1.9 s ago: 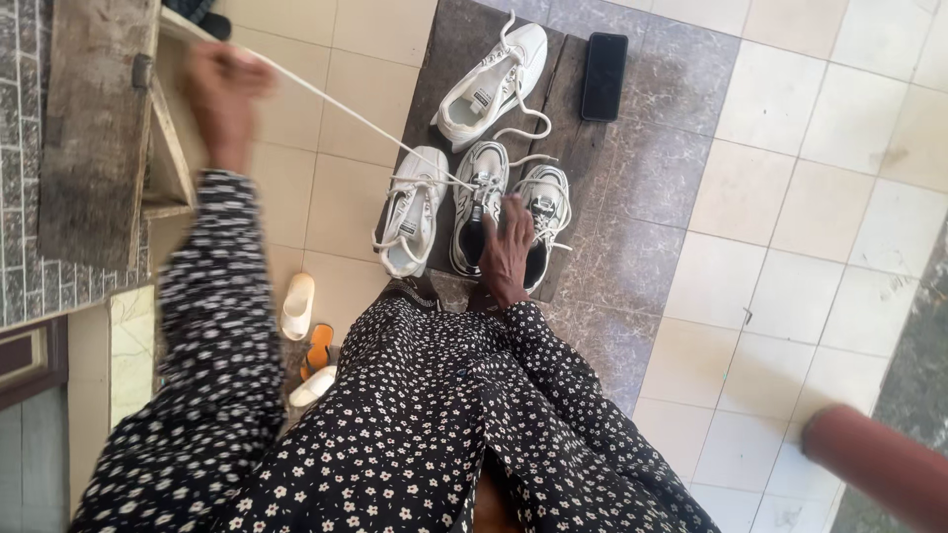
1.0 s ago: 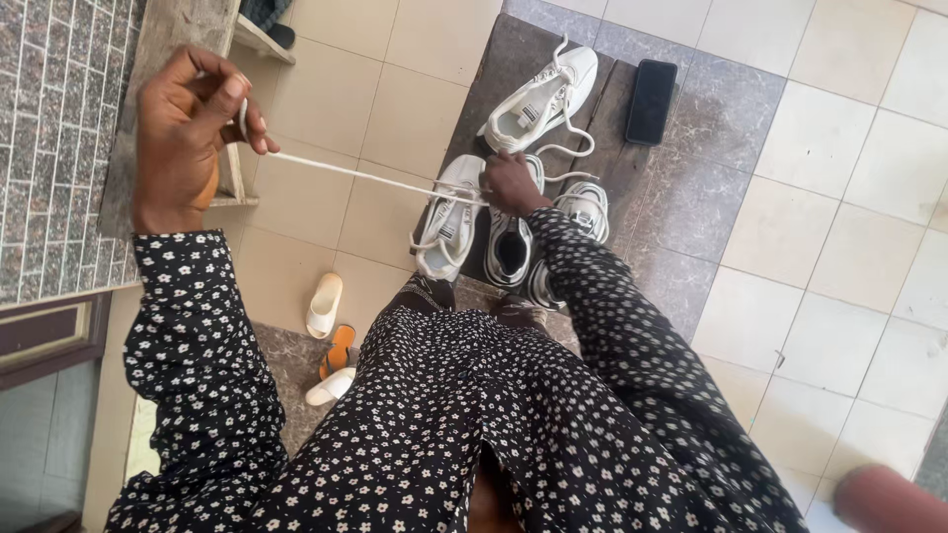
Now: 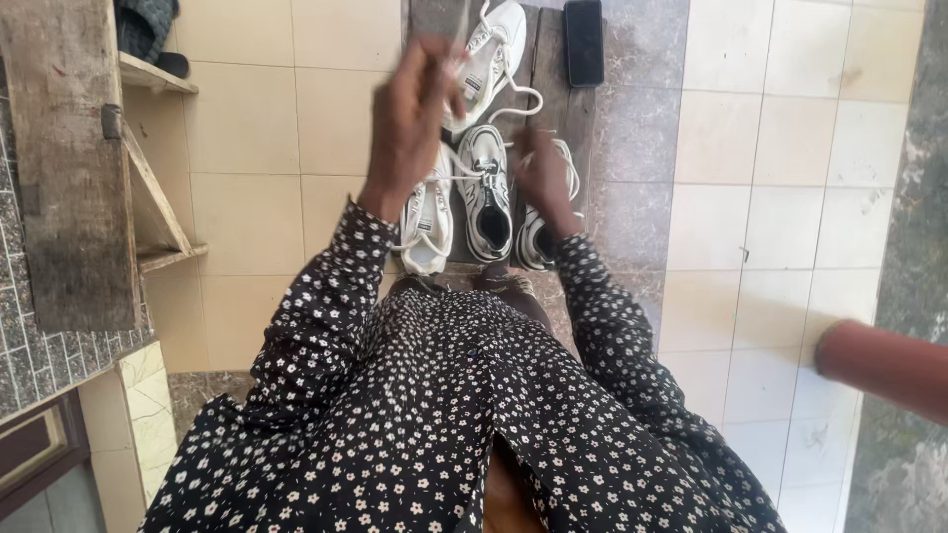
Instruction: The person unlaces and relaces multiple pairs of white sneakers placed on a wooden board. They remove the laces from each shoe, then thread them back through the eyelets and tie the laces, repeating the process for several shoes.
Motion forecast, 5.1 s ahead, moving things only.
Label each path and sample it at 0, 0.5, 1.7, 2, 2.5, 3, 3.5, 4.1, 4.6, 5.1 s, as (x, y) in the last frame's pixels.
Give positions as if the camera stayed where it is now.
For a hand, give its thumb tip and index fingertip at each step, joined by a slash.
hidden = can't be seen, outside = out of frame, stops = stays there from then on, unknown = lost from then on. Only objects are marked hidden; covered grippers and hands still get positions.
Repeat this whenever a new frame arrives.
white sneaker with black trim: (486, 192) (469, 179) (452, 175) (453, 173) (450, 173) (458, 176) (466, 172) (481, 190) stops
white shoelace of black-trimmed sneaker: (467, 166) (470, 166) (461, 170) (463, 169) (456, 168) (463, 168) (467, 166) (497, 167) (670, 255) (485, 177)
left hand: (457, 70)/(467, 68) (474, 165)/(466, 165) (462, 168)/(457, 173) (467, 171)/(463, 171) (459, 174)/(454, 171) (451, 172)/(455, 166) (469, 171)/(460, 164) (476, 176)/(495, 155) (477, 173)/(497, 159) (475, 194)/(466, 183)
right hand: (511, 152)/(518, 130) (474, 184)/(482, 168) (471, 172)/(473, 168) (474, 174)/(477, 173) (465, 175)/(469, 170) (468, 175)/(471, 170) (477, 176)/(481, 164) (511, 162)/(512, 162) (889, 335)/(871, 346) (501, 175)/(501, 167)

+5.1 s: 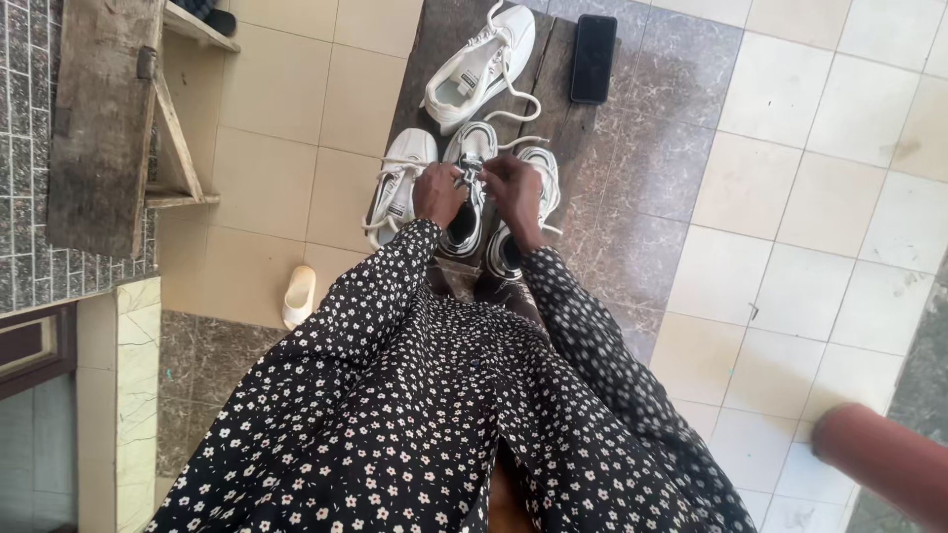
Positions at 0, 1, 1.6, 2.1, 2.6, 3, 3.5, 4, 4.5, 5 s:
white sneaker with black trim: (467, 188) (477, 188) (460, 188) (469, 212) (422, 202) (422, 202) (460, 199) (456, 183) (457, 190) (450, 193)
white shoelace of black-trimmed sneaker: (472, 173) (472, 174) (289, 95) (336, 144) (414, 185) (378, 186) (463, 179) (468, 184) (471, 191) (480, 188)
left hand: (463, 189)/(456, 176) (468, 174)/(462, 175) outside (210, 21)/(230, 22) (351, 82)/(371, 49) (368, 2)/(412, 6) (466, 170)/(465, 166) (464, 185)/(459, 185) (466, 191)/(464, 189) (457, 178)/(478, 167)
right hand: (483, 172)/(485, 165) (474, 185)/(484, 174) (475, 210)/(483, 197) (434, 160)/(439, 151) (523, 33)/(515, 65) (476, 124)/(472, 106) (474, 198)/(482, 192) (474, 191)/(478, 185) (479, 192)/(480, 189) (512, 197)/(510, 198)

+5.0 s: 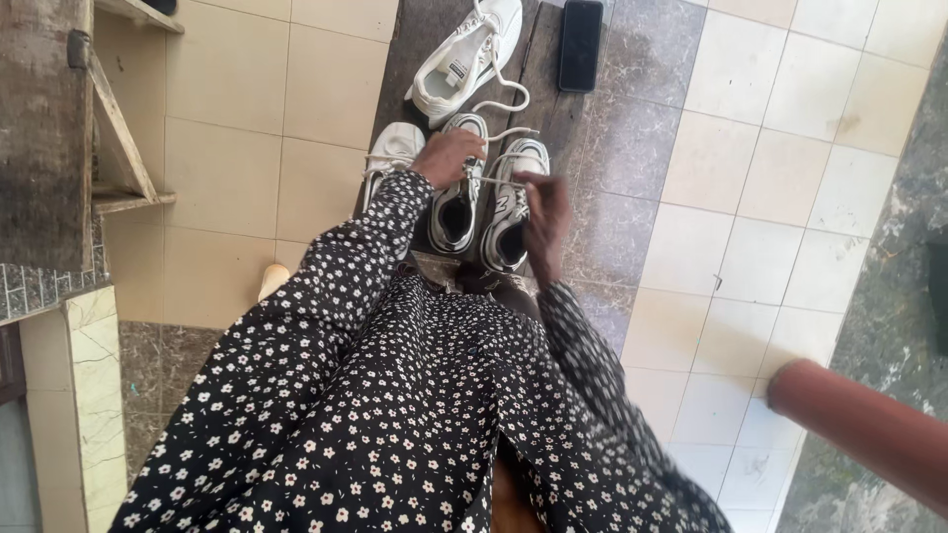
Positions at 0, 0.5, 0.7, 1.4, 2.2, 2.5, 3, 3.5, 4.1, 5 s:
white sneaker with black trim: (458, 185) (453, 177) (451, 181) (465, 177) (465, 180) (467, 181) (470, 174) (462, 184) (453, 175) (418, 192)
white shoelace of black-trimmed sneaker: (501, 181) (578, 268) (511, 190) (459, 174) (452, 171) (455, 173) (377, 125) (387, 112) (289, 133) (422, 121)
left hand: (463, 170)/(485, 158) (445, 168)/(464, 150) (447, 192)/(442, 163) (456, 182)/(452, 181) (452, 177)/(451, 177) (452, 176)/(445, 177) (278, 60)/(277, 71) (324, 29)/(331, 39) (54, 31)/(74, 36) (407, 1)/(426, 16)
right hand: (534, 189)/(532, 190) (701, 361)/(688, 364) (550, 199)/(547, 193) (464, 188)/(466, 187) (468, 173)/(472, 185) (465, 185)/(475, 169) (470, 207)/(463, 186) (486, 195)/(504, 186) (464, 168)/(475, 169) (415, 1)/outside

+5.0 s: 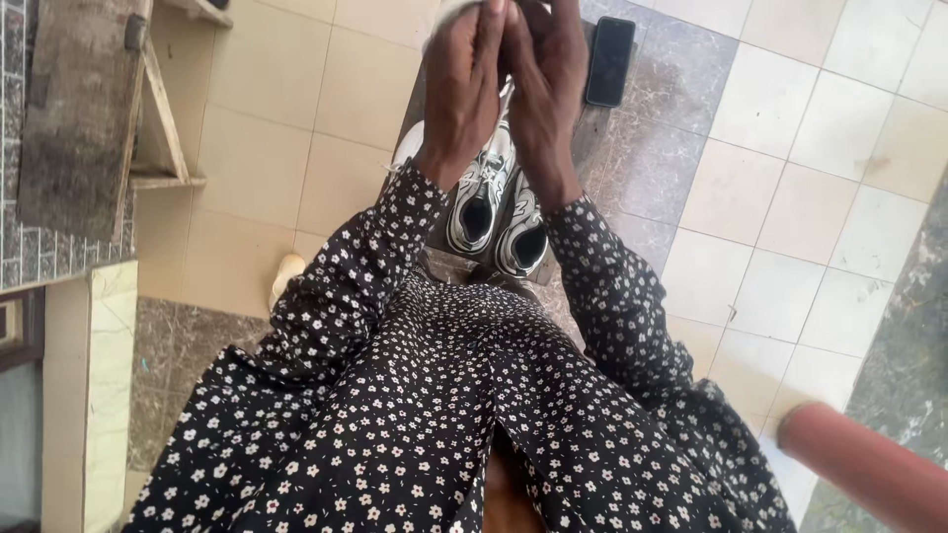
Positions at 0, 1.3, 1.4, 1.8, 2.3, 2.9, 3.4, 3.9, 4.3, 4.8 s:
white sneaker with black trim: (480, 192) (506, 170) (503, 169) (496, 167) (495, 174) (502, 180) (502, 179) (506, 190) (511, 187) (510, 197)
white shoelace of black-trimmed sneaker: (495, 126) (518, 177) (515, 175) (505, 172) (502, 174) (602, 272) (585, 216) (498, 186) (491, 181) (474, 182)
left hand: (497, 14)/(507, 30) (514, 178)/(510, 174) (513, 179)/(510, 175) (501, 173)/(499, 172) (497, 174)/(500, 154) (498, 170)/(518, 171) (499, 187)/(504, 162) (493, 187)/(490, 182) (488, 183)/(483, 181) (444, 127)/(439, 133)
right hand: (508, 14)/outside (523, 183)/(523, 178) (520, 180)/(521, 175) (511, 178)/(511, 173) (510, 178)/(512, 179) (710, 352)/(704, 347) (674, 242)/(685, 238) (506, 188)/(510, 183) (501, 189)/(507, 187) (512, 223)/(528, 199)

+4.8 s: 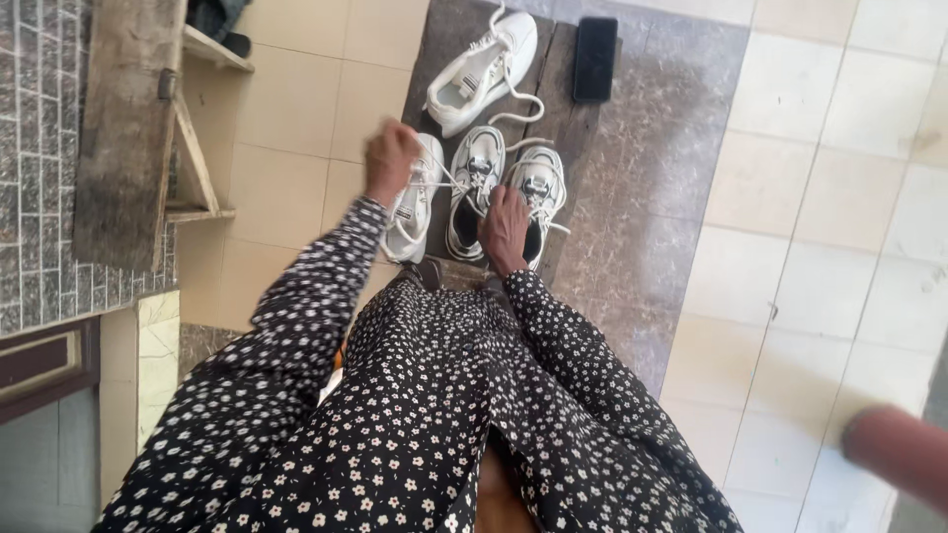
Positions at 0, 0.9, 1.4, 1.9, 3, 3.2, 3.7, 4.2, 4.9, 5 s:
white sneaker with black trim: (474, 192) (471, 200) (471, 183) (471, 183) (462, 167) (466, 168) (467, 170) (462, 176) (467, 178) (469, 171)
white shoelace of black-trimmed sneaker: (441, 181) (380, 168) (447, 159) (459, 161) (474, 177) (482, 182) (487, 184) (492, 182) (543, 224) (537, 208)
left hand: (405, 129)/(403, 135) (319, 63)/(332, 71) (442, 63)/(449, 21) (444, 38)/(459, 26) (471, 181)/(466, 180) (477, 188)/(473, 188) (478, 183)/(479, 169) (465, 166)/(496, 143) (455, 168)/(474, 145) (455, 180)/(463, 143)
right hand: (486, 219)/(497, 195) (446, 175)/(451, 170) (456, 24)/outside (489, 110)/(498, 101) (480, 186)/(486, 181) (487, 189)/(489, 187) (489, 187)/(492, 187) (508, 179)/(511, 179) (622, 257)/(619, 250) (607, 212)/(610, 206)

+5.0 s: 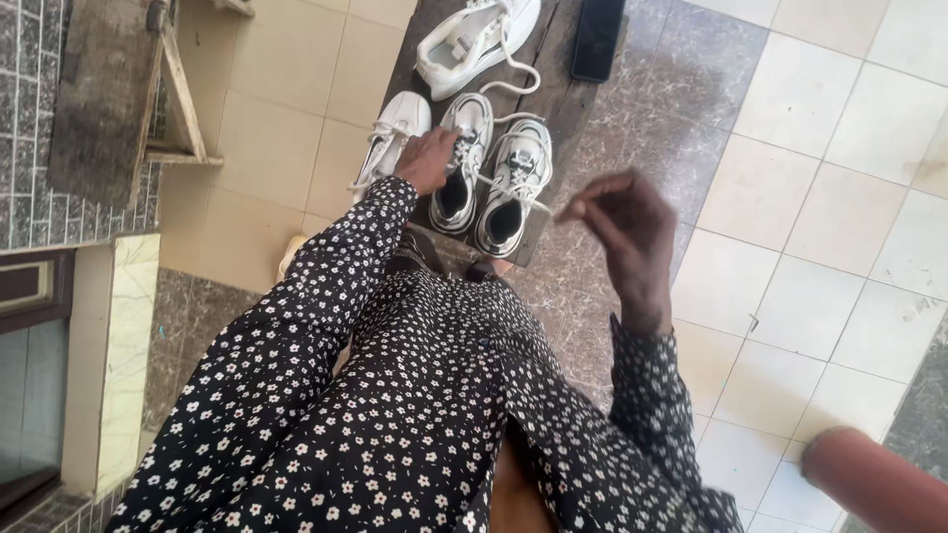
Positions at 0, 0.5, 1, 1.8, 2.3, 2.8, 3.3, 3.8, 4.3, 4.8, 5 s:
white sneaker with black trim: (459, 163) (448, 165) (469, 169) (482, 176) stops
white shoelace of black-trimmed sneaker: (518, 197) (550, 157) (488, 158) stops
plain white sneaker: (391, 145) (391, 145) (416, 177) (419, 171) (419, 171) (417, 184) (424, 183) (422, 185) (426, 189) (416, 188) (414, 186)
white shoelace of plain sneaker: (384, 136) (384, 136) (406, 165) (424, 137) (446, 161) (410, 153) (415, 153) (412, 155) (443, 169) stops
left hand: (444, 171)/(456, 134) (493, 86)/(481, 99) (405, 172)/(402, 154) (321, 51)/(292, 32) (405, 171)/(402, 158) (412, 162)/(411, 160) (410, 168)/(410, 163) (416, 174)/(413, 173) (415, 181)/(409, 177) (416, 174)/(405, 171) (414, 173)/(402, 169)
right hand: (586, 204)/(589, 198) (625, 73)/(621, 69) (452, 192)/(465, 179) (617, 160)/(604, 134) (595, 125)/(595, 114) (429, 148)/(427, 145) (430, 159)/(429, 157) (421, 165)/(418, 158) (428, 204)/(441, 215) (428, 193)/(429, 222) (424, 194)/(424, 221)

